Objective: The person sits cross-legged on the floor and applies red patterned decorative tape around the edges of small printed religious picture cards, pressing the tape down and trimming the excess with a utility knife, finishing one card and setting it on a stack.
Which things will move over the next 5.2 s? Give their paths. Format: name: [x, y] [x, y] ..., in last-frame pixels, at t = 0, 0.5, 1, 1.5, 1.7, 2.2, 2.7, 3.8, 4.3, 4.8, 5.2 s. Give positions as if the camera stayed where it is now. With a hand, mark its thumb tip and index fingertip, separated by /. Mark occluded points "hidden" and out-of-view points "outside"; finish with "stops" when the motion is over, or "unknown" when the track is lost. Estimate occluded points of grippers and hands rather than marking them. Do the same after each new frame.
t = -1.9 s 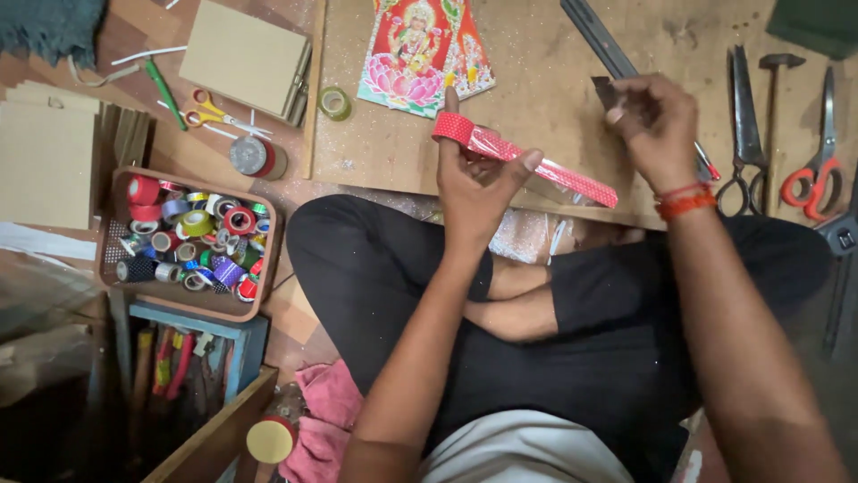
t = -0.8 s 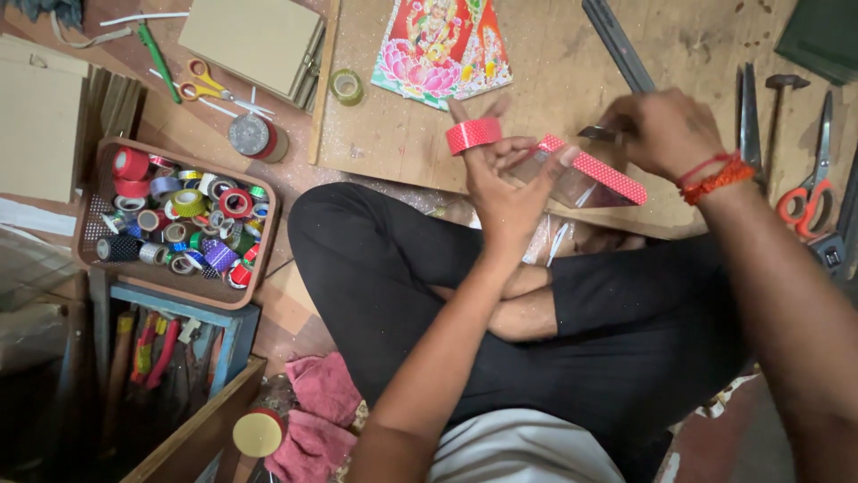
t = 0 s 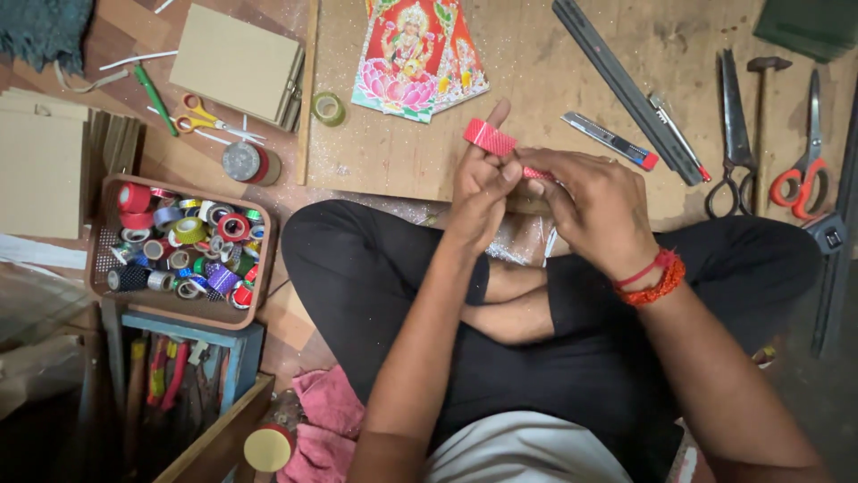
red dotted tape roll: [489, 137] [473, 147] [469, 154] [349, 145] [348, 144] [331, 146] stops
red-edged deity picture card: [536, 177] [571, 185] [598, 201] [521, 75] outside outside stops
cardboard backing piece: [236, 62] [236, 62] [236, 62] [236, 62] [236, 62] [236, 62] [236, 62] [277, 26] [477, 138] [508, 164] [502, 158]
left hand: [520, 168]/[503, 103] [532, 184]/[475, 118] [512, 187]/[463, 122] [384, 171]/[356, 157] [375, 172]/[351, 149] [265, 121]/[224, 118] [236, 112]/[192, 99] [239, 93]/[232, 48] [456, 184]/[441, 173] [525, 213]/[528, 209] [380, 68]/[337, 17]
right hand: [537, 181]/[523, 157] [585, 202]/[577, 176] [590, 199]/[614, 178] [536, 122]/[542, 113] outside [550, 77]/[549, 53] [621, 126]/[624, 108] [605, 121]/[612, 99] [607, 115]/[621, 94] [547, 177]/[545, 138] [532, 202]/[521, 129]

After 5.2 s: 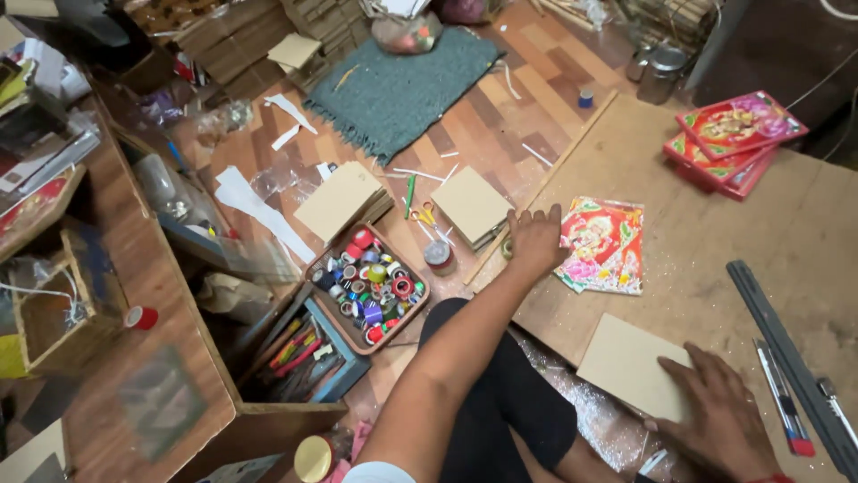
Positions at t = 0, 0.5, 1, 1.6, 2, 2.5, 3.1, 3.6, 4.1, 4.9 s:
cardboard backing piece: [637, 366] [636, 365] [647, 367] [664, 342] hidden hidden hidden hidden hidden hidden
goddess on lotus picture card: [590, 244] [605, 223] [645, 276] [651, 382] [641, 373] stops
small glass pane: outside outside outside outside outside outside outside outside outside [657, 356]
left hand: [567, 253]/[555, 212] [584, 224]/[588, 214] [614, 284]/[624, 254] [599, 400]/[611, 351] [577, 390]/[587, 365] [572, 382]/[586, 362] [585, 376]/[590, 357] [581, 376]/[586, 358] [567, 357]/[574, 326] [563, 361]/[576, 331]
right hand: [651, 422]/[665, 353] [650, 420]/[666, 351] [682, 395]/[718, 339] [688, 412]/[717, 393] [661, 447]/[676, 418] [662, 438]/[674, 429] [665, 439]/[670, 432] [729, 430]/[743, 412] outside [686, 421]/[718, 414]

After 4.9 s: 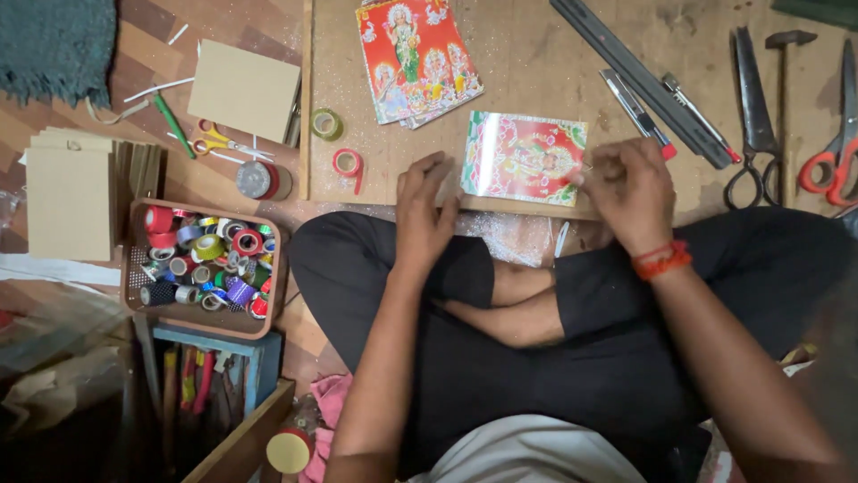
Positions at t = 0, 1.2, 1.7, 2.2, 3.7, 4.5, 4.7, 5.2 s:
red dotted tape roll: [347, 162] [347, 162] [347, 162] [347, 162] [517, 242] [552, 280] [549, 271] [549, 272]
goddess on lotus picture card: [524, 160] [524, 160] [518, 178] [524, 187] [522, 180] stops
small glass pane: [528, 160] [527, 158] [524, 175] [535, 183] hidden hidden hidden hidden
left hand: [453, 199]/[448, 162] [465, 200]/[468, 177] [469, 178]/[468, 132] [479, 137]/[489, 132] [520, 262]/[512, 206] [431, 195]/[423, 195] [432, 191]/[425, 191] [436, 190]/[429, 191]
right hand: [576, 180]/[599, 157] [567, 215]/[562, 168] [543, 244]/[553, 200] [562, 239]/[556, 203] [532, 259]/[535, 248] [546, 293]/[548, 276] [545, 287]/[543, 265] [549, 288]/[543, 261]

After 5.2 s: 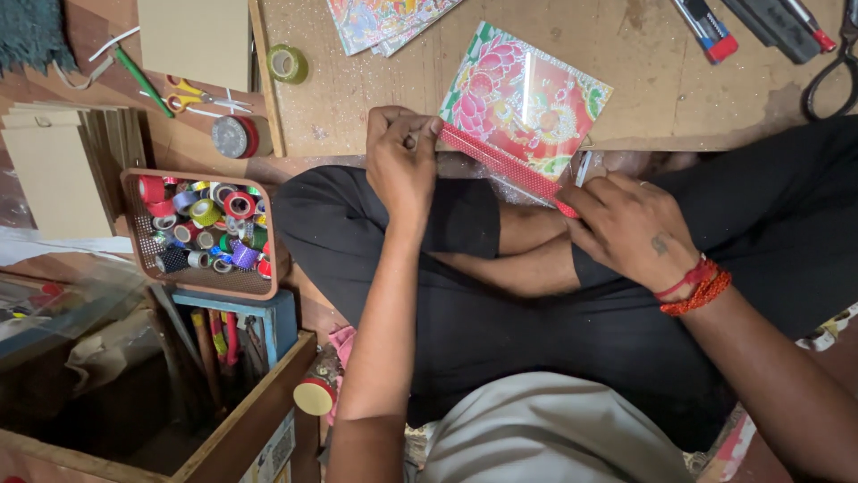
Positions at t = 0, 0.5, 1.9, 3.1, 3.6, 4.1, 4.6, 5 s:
red dotted tape roll: [568, 208] [566, 208] [551, 197] hidden hidden hidden hidden hidden
goddess on lotus picture card: [526, 105] [526, 105] [505, 114] [513, 113] [521, 112] [520, 105] [524, 97] [497, 105]
left hand: [437, 121]/[429, 123] [436, 122]/[429, 122] [454, 129]/[404, 79] [469, 134]/[457, 93] [460, 152]/[461, 116] [469, 148]/[468, 112] [469, 142]/[473, 109] [462, 138]/[475, 106]
right hand: [571, 224]/[563, 193] [575, 223]/[559, 189] [562, 177]/[544, 155] [561, 153]/[554, 133] [575, 140]/[567, 121] [572, 143]/[569, 115] [578, 150]/[555, 105] [525, 143]/[512, 97]

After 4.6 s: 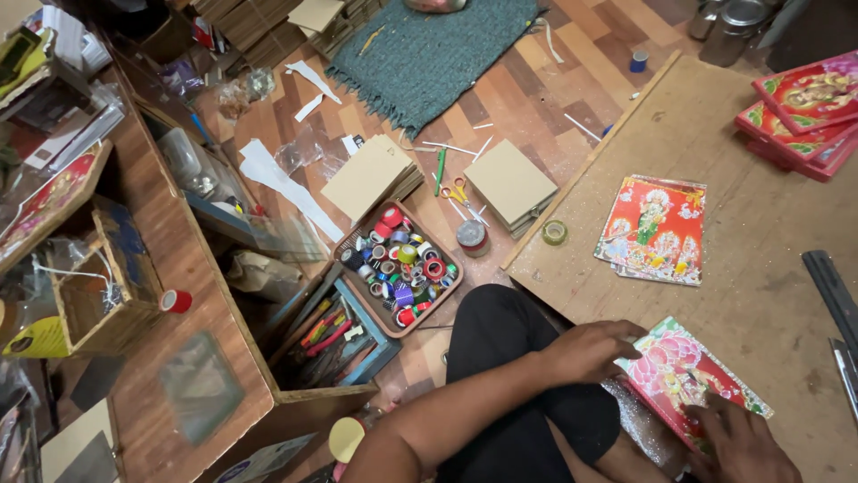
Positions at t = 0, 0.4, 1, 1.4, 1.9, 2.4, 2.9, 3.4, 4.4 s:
red dotted tape roll: hidden hidden hidden hidden outside [827, 470] [735, 433] [701, 410] [662, 380]
goddess on lotus picture card: [690, 382] [678, 372] [709, 394] [687, 392] [702, 424] outside outside outside outside
left hand: [618, 376]/[639, 358] [613, 369]/[643, 358] [611, 363]/[642, 355] [600, 368]/[631, 355] [638, 374]/[657, 352] [807, 460]/[792, 454] [760, 458]/[761, 438] outside/[725, 387] [708, 456]/[673, 355]
right hand: [690, 457]/[691, 407] [662, 413]/[675, 374] [620, 357]/[646, 338] [668, 435]/[652, 421] [696, 460]/[715, 452] outside outside outside outside

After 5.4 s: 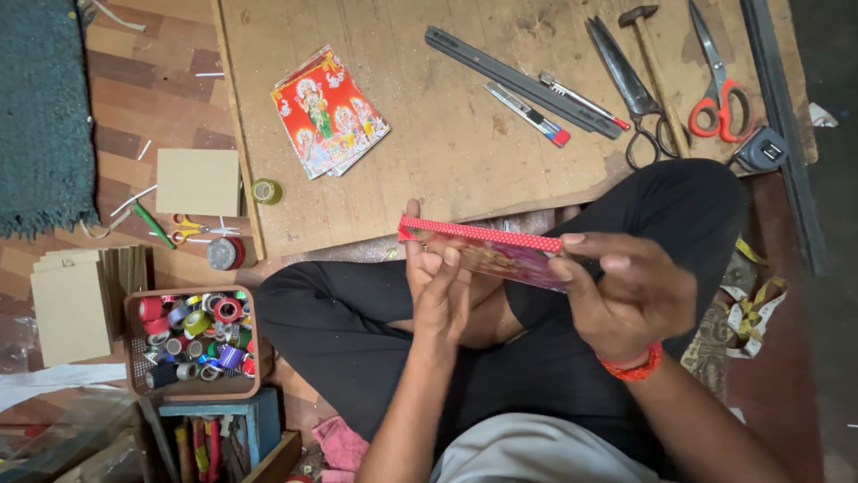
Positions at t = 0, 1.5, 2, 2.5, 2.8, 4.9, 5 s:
red dotted tape roll: [409, 229] [379, 195] [384, 209] [389, 235] [389, 244] hidden hidden
goddess on lotus picture card: [499, 255] [508, 249] [507, 258] [458, 311] [447, 318] [428, 180] [416, 184]
left hand: [455, 252]/[413, 204] [409, 206]/[377, 158] [441, 216]/[375, 166] [434, 250]/[384, 198] [430, 257]/[386, 211] unknown
right hand: [565, 259]/[616, 251] [517, 253]/[532, 229] [523, 261]/[538, 237] [514, 271]/[504, 269] [515, 308]/[491, 275] [452, 192]/[428, 183] [472, 193]/[451, 178]

